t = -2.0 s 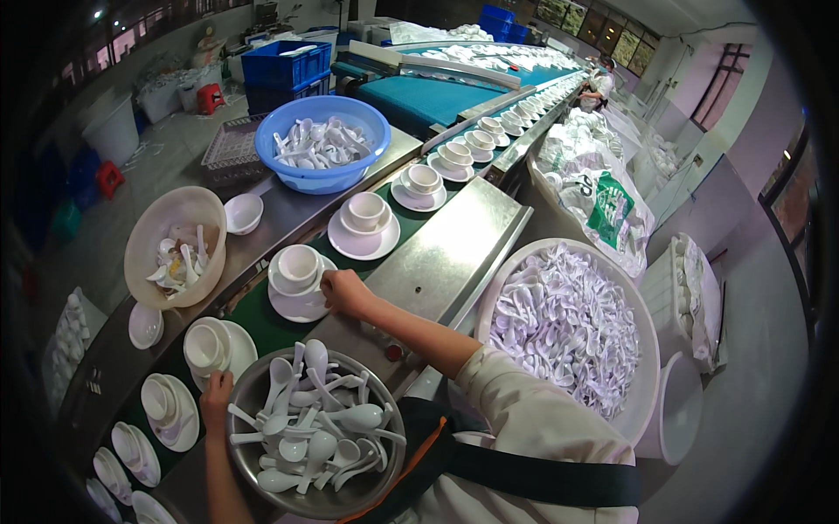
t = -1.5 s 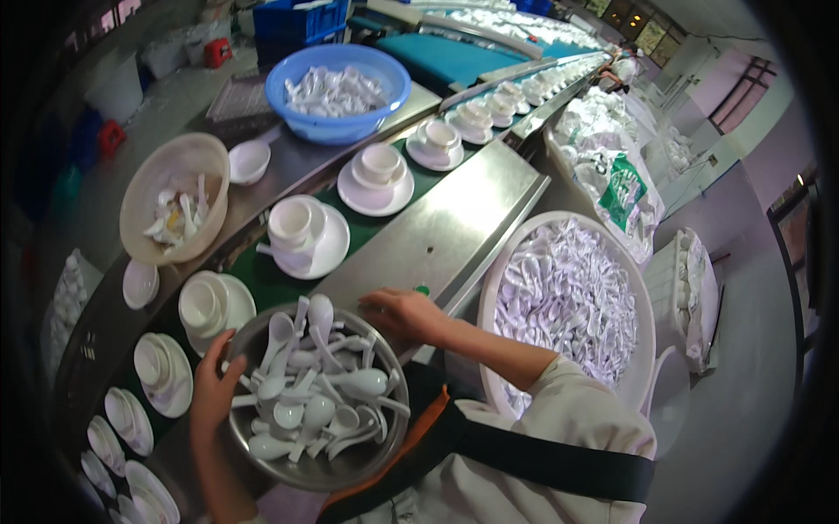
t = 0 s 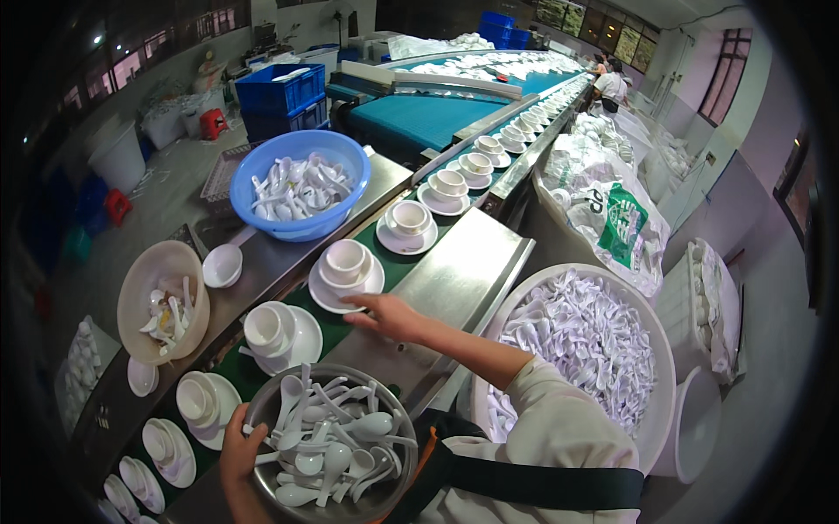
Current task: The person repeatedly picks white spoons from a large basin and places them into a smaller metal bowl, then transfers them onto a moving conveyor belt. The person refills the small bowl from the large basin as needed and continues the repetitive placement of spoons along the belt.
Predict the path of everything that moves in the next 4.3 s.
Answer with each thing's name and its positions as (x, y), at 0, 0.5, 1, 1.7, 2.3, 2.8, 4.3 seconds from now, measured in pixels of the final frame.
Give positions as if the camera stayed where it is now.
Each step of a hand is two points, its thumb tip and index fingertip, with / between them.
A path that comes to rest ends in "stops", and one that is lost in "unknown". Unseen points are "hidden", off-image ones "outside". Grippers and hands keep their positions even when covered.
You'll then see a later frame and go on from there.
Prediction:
metal bowl of white spoons: (330, 444) (394, 381) (450, 314) (444, 322) (463, 313) (461, 320) (454, 315)
left hand: (267, 429)/(261, 408) (313, 368)/(312, 353) (381, 355)/(365, 336) (400, 433)/(399, 407) (410, 419)/(406, 408) (414, 419)/(411, 405) (415, 416)/(411, 402)
right hand: (352, 321)/(345, 304) (407, 319)/(390, 308) (452, 256)/(441, 246) (448, 254)/(440, 252) (456, 246)/(448, 247) (467, 256)/(465, 251) (423, 262)/(416, 254)

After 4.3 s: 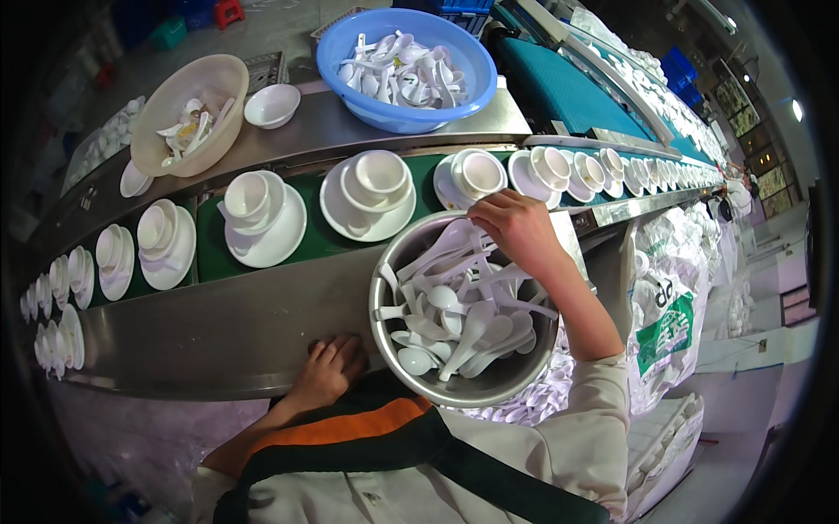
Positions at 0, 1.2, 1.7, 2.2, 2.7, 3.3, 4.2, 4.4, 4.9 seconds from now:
metal bowl of white spoons: (464, 309) (465, 308) (457, 341) (459, 337) (452, 334) (224, 318) (204, 361) (251, 339) (270, 340)
left hand: (353, 371)/(360, 356) (406, 340)/(387, 282) (378, 353)/(353, 283) (419, 362)/(426, 341) (370, 332)/(358, 286) (171, 394)/(171, 383) (183, 430)/(175, 411) (194, 397)/(192, 377) (199, 348)/(181, 319)
right hand: (474, 230)/(472, 215) (525, 224)/(506, 213) (490, 293)/(491, 249) (521, 257)/(501, 236) (545, 284)/(505, 277) (400, 343)/(392, 319) (367, 339)/(361, 318) (433, 302)/(432, 286) (438, 310)/(442, 303)

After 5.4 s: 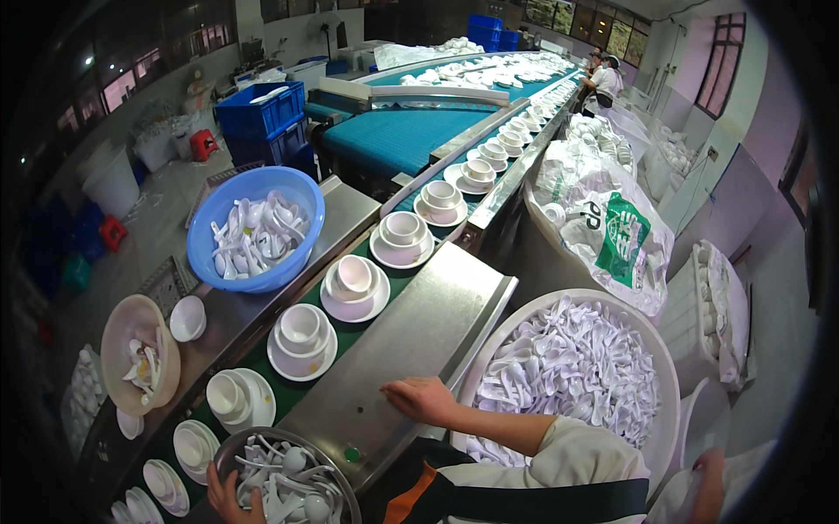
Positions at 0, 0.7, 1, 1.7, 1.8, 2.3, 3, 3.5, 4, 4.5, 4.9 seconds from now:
metal bowl of white spoons: (286, 487) (283, 493) (287, 495) (301, 499) stops
white soup spoon: hidden hidden hidden (278, 481) (275, 476) (179, 478) (186, 474) hidden hidden hidden hidden
white soup spoon: hidden hidden hidden (311, 460) (316, 463) (318, 358) (300, 363) stops
white soup spoon: (353, 276) (353, 276) (353, 276) (353, 276) (353, 276) (353, 276) (353, 264) (331, 286) hidden hidden hidden
white soup spoon: hidden hidden hidden hidden hidden hidden hidden (275, 448) (275, 448) (210, 453) (210, 434)
left hand: (254, 490)/(235, 473) (251, 492)/(234, 480) (266, 494)/(242, 475) (281, 485)/(266, 486) (276, 481)/(267, 481) (163, 473)/(177, 472) (176, 462)/(176, 466) (275, 456)/(271, 450) (284, 466)/(269, 456) (218, 454)/(218, 442) (208, 425)/(210, 434)
right hand: (390, 396)/(390, 389) (388, 399)/(390, 393) (388, 391)/(382, 377) (337, 454)/(312, 436) (340, 454)/(313, 437) (325, 354)/(314, 345) (362, 257)/(366, 251) (340, 279)/(337, 256) (319, 436)/(298, 443) (343, 379)/(327, 377) (378, 299)/(381, 297)

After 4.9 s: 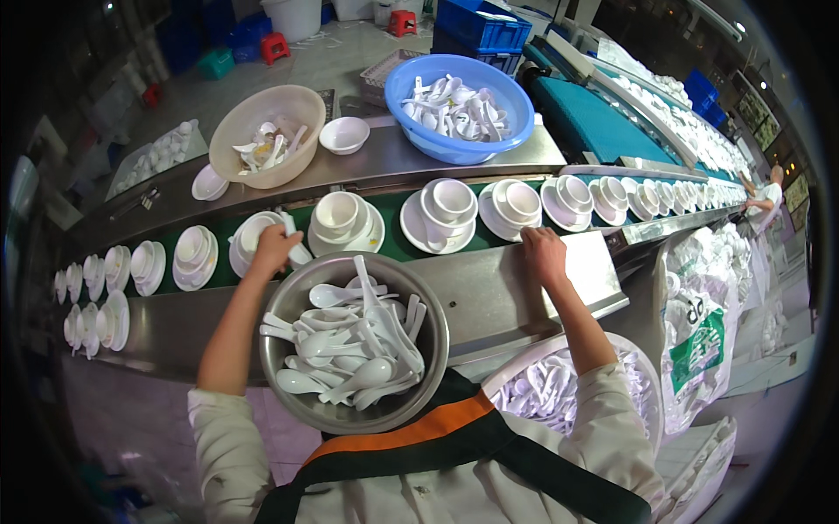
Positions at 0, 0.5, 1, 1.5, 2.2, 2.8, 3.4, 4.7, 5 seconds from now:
metal bowl of white spoons: (354, 342) (354, 342) (354, 342) (354, 342) (361, 319) (369, 296) stops
white soup spoon: (294, 241) (306, 230) (327, 285) hidden hidden hidden hidden hidden hidden
left hand: (299, 233)/(293, 242) (314, 223)/(311, 233) (332, 262)/(337, 267) (337, 222)/(341, 203) (265, 330)/(294, 319) (257, 338)/(255, 336) (262, 346)/(261, 346) (221, 329)/(219, 330) (210, 320)/(208, 318)
right hand: (524, 235)/(526, 235) (523, 212)/(535, 209) (522, 200)/(535, 196) (541, 209)/(543, 214) (517, 297)/(518, 293) (516, 286)/(517, 291) (523, 290)/(528, 298) (501, 365)/(509, 358) (502, 393)/(523, 383)

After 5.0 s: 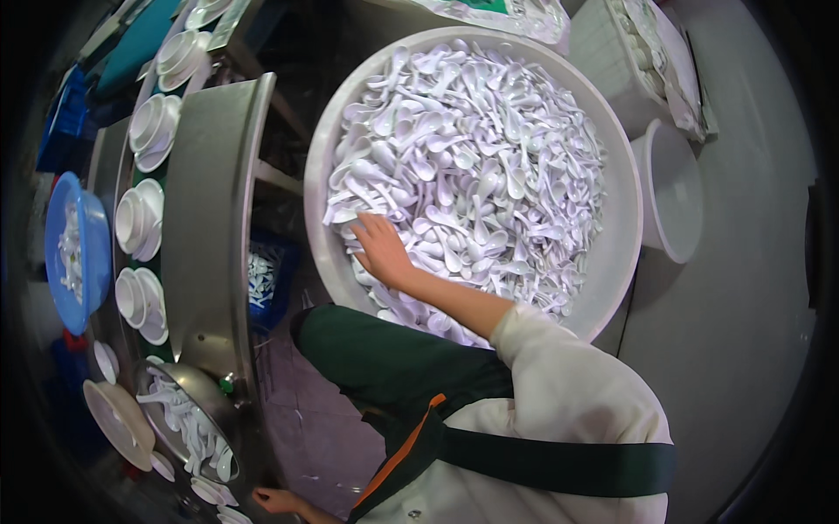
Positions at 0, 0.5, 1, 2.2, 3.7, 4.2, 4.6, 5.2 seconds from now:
right hand: (358, 253)/(353, 226) (357, 223)/(364, 218) (468, 203)/(470, 199) (407, 131)/(413, 123) (236, 299)/(226, 290) (441, 320)/(420, 303) (430, 214)/(409, 200) (541, 265)/(552, 245)

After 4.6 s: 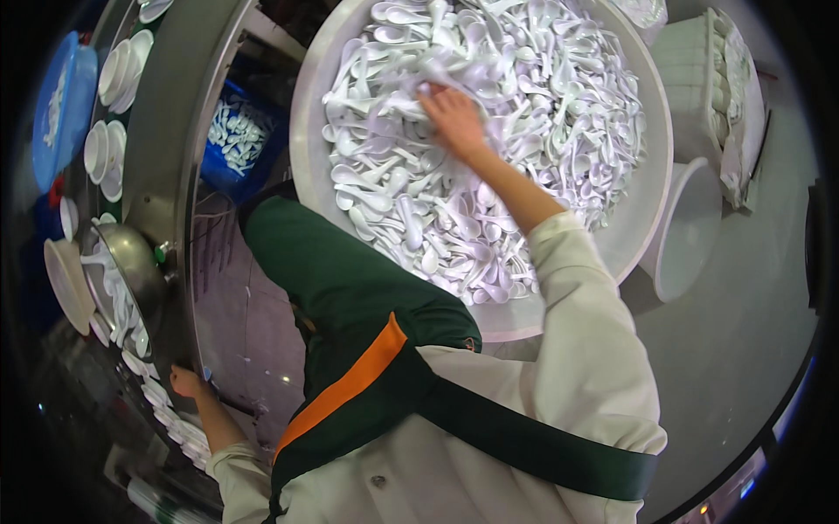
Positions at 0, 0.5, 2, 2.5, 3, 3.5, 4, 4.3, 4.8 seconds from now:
left hand: (171, 361)/(174, 368) (172, 361)/(177, 366) (184, 355)/(192, 356) (185, 355)/(188, 360) (172, 351)/(175, 358) (175, 355)/(178, 360) (177, 362)/(183, 367) (179, 362)/(183, 368) (170, 361)/(177, 368)
right hand: (438, 124)/(420, 100) (536, 227)/(556, 212) (38, 251)/(35, 241) (369, 207)/(371, 175) (416, 248)/(424, 213) (491, 62)/(491, 41) (384, 74)/(379, 50) (498, 85)/(507, 61) (595, 193)/(615, 198)

